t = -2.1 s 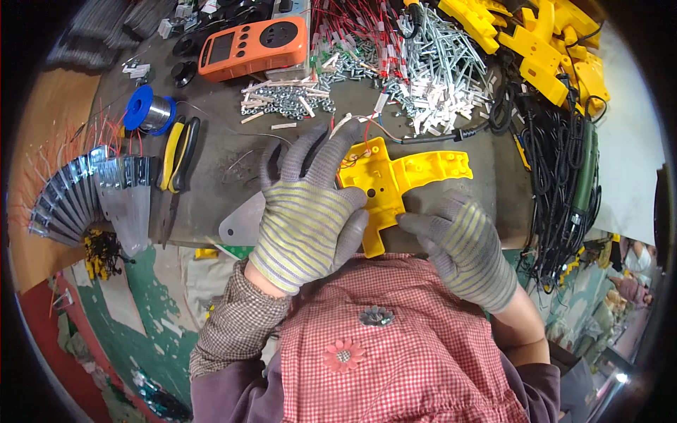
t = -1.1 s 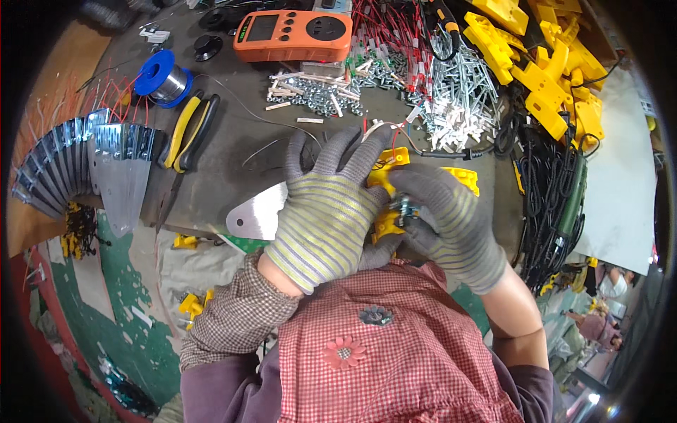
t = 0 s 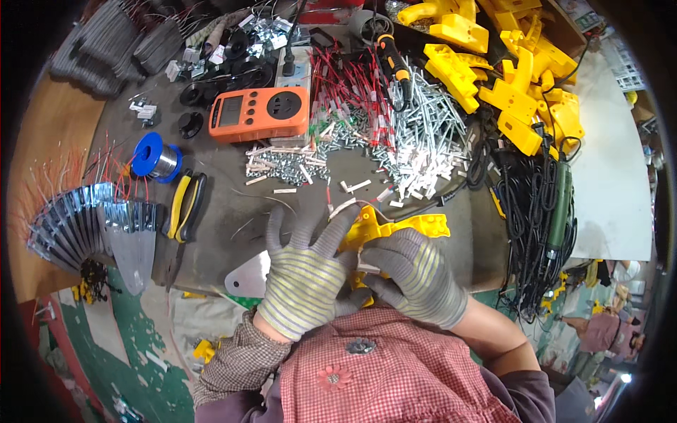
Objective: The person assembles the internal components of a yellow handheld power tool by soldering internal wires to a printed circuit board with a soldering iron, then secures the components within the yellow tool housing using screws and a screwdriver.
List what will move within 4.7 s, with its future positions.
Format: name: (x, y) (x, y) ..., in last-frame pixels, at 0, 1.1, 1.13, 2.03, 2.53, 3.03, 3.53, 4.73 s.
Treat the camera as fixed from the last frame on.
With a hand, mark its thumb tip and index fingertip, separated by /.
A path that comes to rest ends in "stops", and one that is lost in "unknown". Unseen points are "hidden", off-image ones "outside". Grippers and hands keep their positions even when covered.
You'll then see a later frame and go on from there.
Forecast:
black and orange soldering iron: (390, 55) (543, 145) (544, 159) (470, 219) (466, 222) (469, 223) (467, 225) (471, 230)
strand of solder wire: (267, 198) (285, 204) (291, 204) (308, 213) (308, 212) (277, 200) stops
white-sleeved lead wire: (343, 207) (343, 207) (343, 207) (343, 207) (343, 207) (343, 207) hidden (373, 220)
left hand: (363, 299)/(348, 260) (252, 228)/(250, 220) (258, 236)/(256, 228) (305, 236)/(303, 228) (309, 238)/(308, 229) (318, 214)/(304, 192) (346, 229)/(353, 218) (361, 254)/(356, 240)
right hand: (375, 281)/(370, 259) (551, 156)/(555, 147) (557, 166)/(559, 157) (517, 185)/(496, 186) (517, 201)/(492, 194) (518, 199)/(497, 194) (510, 204)/(492, 192) (484, 217)/(492, 197)

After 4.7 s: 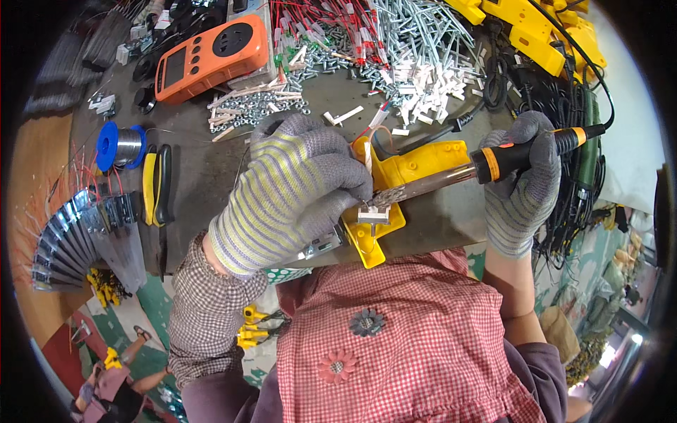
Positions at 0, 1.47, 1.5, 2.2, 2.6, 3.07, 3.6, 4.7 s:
black and orange soldering iron: (497, 163) (514, 181) (513, 180) (513, 181) (512, 187) (512, 187) (511, 187) (502, 183)
strand of solder wire: (245, 155) (245, 155) (245, 155) (245, 155) (245, 155) (245, 155) (245, 155) (297, 149)
white-sleeved lead wire: (368, 159) (380, 166) (380, 166) (374, 175) (374, 179) (375, 181) (373, 179) (354, 161)
left hand: (357, 205)/(349, 187) (343, 201)/(352, 186) (344, 201)/(352, 185) (353, 212)/(351, 195) (351, 214)/(351, 199) (355, 219)/(353, 202) (348, 212)/(348, 197) (270, 145)/(274, 131)
right hand: (510, 147)/(518, 122) (575, 168)/(542, 148) (574, 168)/(540, 148) (564, 165)/(537, 162) (562, 173)/(534, 169) (562, 174)/(532, 167) (559, 174)/(527, 169) (544, 179)/(521, 165)

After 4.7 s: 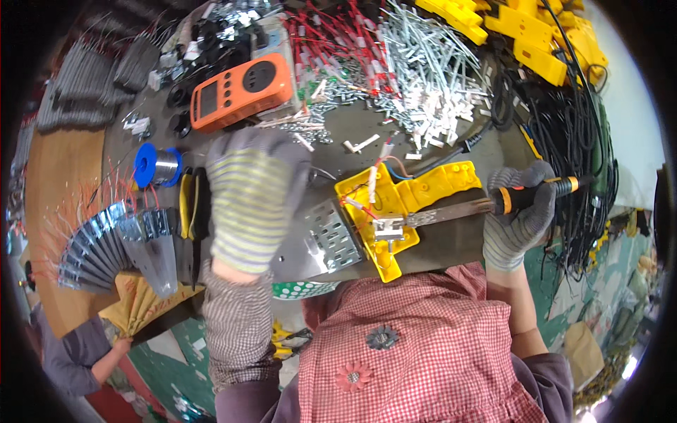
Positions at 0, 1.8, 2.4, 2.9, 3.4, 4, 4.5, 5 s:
black and orange soldering iron: (511, 199) (511, 208) (508, 209) (508, 207) (510, 207) (523, 214) (523, 215) (527, 223)
strand of solder wire: (323, 172) hidden (302, 165) stops
left hand: (299, 169)/(302, 156) (375, 232)/(380, 217) (304, 159)/(304, 130) (378, 170)/(384, 155) (379, 201)/(380, 174) (378, 205)/(387, 166) (378, 210)/(391, 175) (385, 209)/(400, 166)
right hand: (550, 192)/(529, 180) (555, 203)/(528, 187) (550, 201)/(527, 186) (548, 201)/(524, 184) (552, 203)/(530, 187) (567, 210)/(544, 197) (568, 211)/(543, 197) (576, 229)/(552, 211)

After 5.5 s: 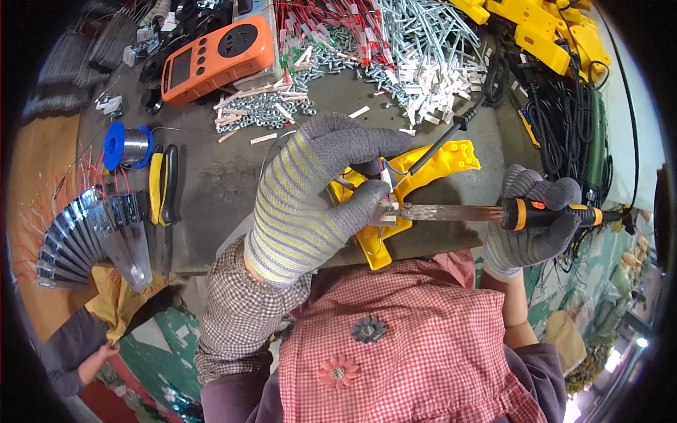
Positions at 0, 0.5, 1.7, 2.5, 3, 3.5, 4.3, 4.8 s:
black and orange soldering iron: (526, 214) (529, 187) (526, 189) (528, 185) (570, 114) outside outside outside
black power cord: (460, 123) (459, 123) (460, 123) (460, 122) (459, 123) (460, 123) (469, 111) (469, 115)
left hand: (373, 192)/(395, 143) (363, 193)/(388, 147) (372, 198)/(389, 157) (370, 194)/(387, 155) (371, 198)/(388, 161) (375, 195)/(395, 156) (369, 193)/(392, 134) (367, 200)/(385, 147)
right hand: (579, 223)/(554, 203) (574, 178)/(544, 171) (568, 174)/(542, 166) (569, 172)/(539, 167) (574, 110)/(566, 99) outside (403, 175)/(392, 131) (404, 184)/(391, 149)

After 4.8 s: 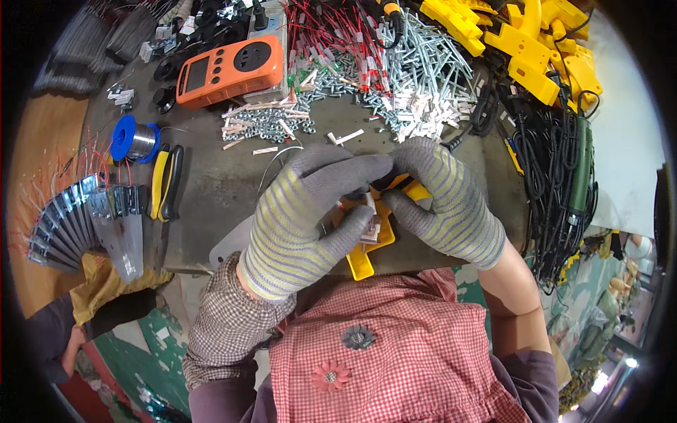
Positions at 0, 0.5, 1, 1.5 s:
yellow tool housing with metal blade: (383, 211) (364, 195) stops
small white and metal thermostat switch: (369, 231) (371, 226) (375, 217) (376, 219)
left hand: (356, 214)/(375, 168) (375, 243)/(339, 211) (377, 235)/(347, 207) (380, 239)/(353, 212)
right hand: (390, 203)/(380, 170) (383, 215)/(365, 199) (380, 201)/(370, 188) (380, 212)/(373, 197)

